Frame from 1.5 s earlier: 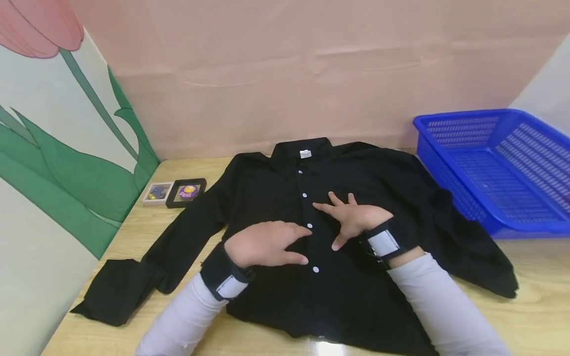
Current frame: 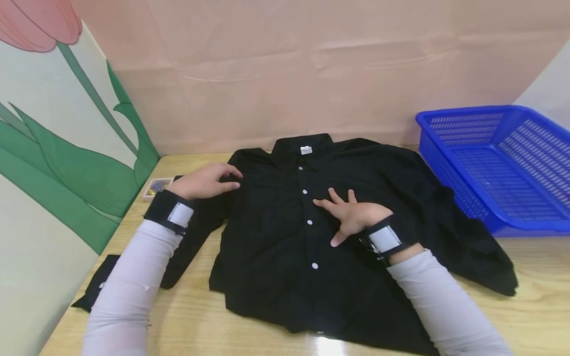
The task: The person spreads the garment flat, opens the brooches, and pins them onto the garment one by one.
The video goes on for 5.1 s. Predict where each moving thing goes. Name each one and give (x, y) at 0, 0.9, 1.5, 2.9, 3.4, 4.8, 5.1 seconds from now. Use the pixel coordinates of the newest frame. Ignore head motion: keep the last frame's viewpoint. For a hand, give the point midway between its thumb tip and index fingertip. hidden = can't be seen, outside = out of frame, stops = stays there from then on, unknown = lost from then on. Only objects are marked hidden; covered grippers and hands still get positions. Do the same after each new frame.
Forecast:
round purple badge with yellow cartoon: hidden (192, 189) (192, 187) (188, 187) (190, 183) (278, 192) (288, 193)

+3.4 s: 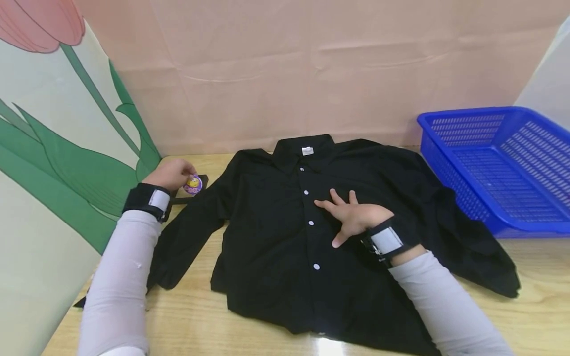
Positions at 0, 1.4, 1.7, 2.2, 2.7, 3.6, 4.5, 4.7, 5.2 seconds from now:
round purple badge with yellow cartoon: (192, 184) (280, 193) (290, 194) (304, 199) (316, 205) (315, 196) (318, 190) (318, 189) (322, 187)
left hand: (208, 177) (297, 183) (309, 185) (323, 189) (335, 195) (334, 186) (334, 182) (333, 183) (339, 184)

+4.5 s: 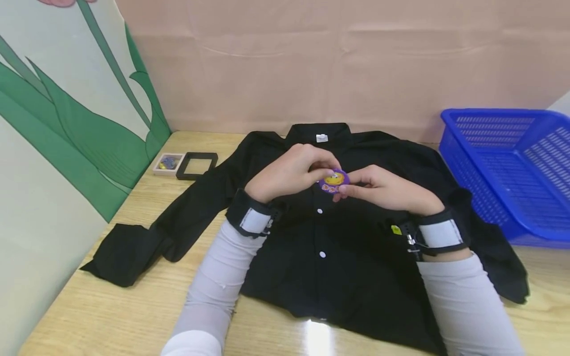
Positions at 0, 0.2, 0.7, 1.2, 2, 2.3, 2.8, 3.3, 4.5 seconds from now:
round purple badge with yellow cartoon: (334, 181) (334, 180) (339, 178) (352, 173) (344, 162) (345, 159) (343, 158) (343, 147) (332, 150)
left hand: (351, 174) (350, 175) (356, 177) (358, 182) (352, 164) (351, 165) (353, 160) (355, 147) (344, 147)
right hand: (353, 194) (356, 190) (361, 179) (369, 167) (359, 172) (360, 165) (361, 157) (367, 147) (358, 151)

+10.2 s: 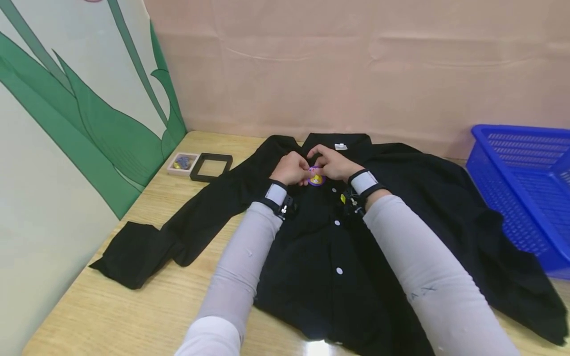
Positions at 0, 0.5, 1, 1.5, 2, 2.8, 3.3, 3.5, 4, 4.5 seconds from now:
left hand: (327, 176) (323, 173) (317, 171) (311, 173) (312, 173) (319, 168) (325, 166) (319, 168) (294, 169) (268, 160)
right hand: (326, 164) (329, 164) (333, 171) (334, 172) (358, 177) (376, 209) stops

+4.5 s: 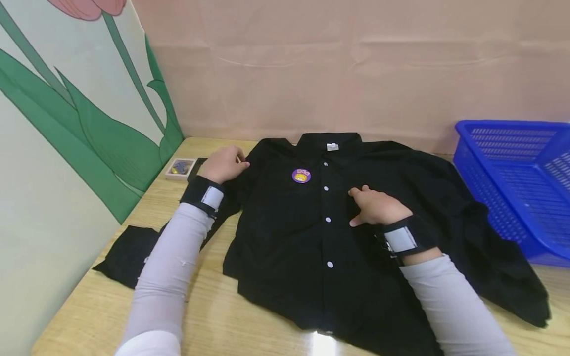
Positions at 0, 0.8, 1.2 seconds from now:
left hand: (260, 162) (228, 156) (213, 156)

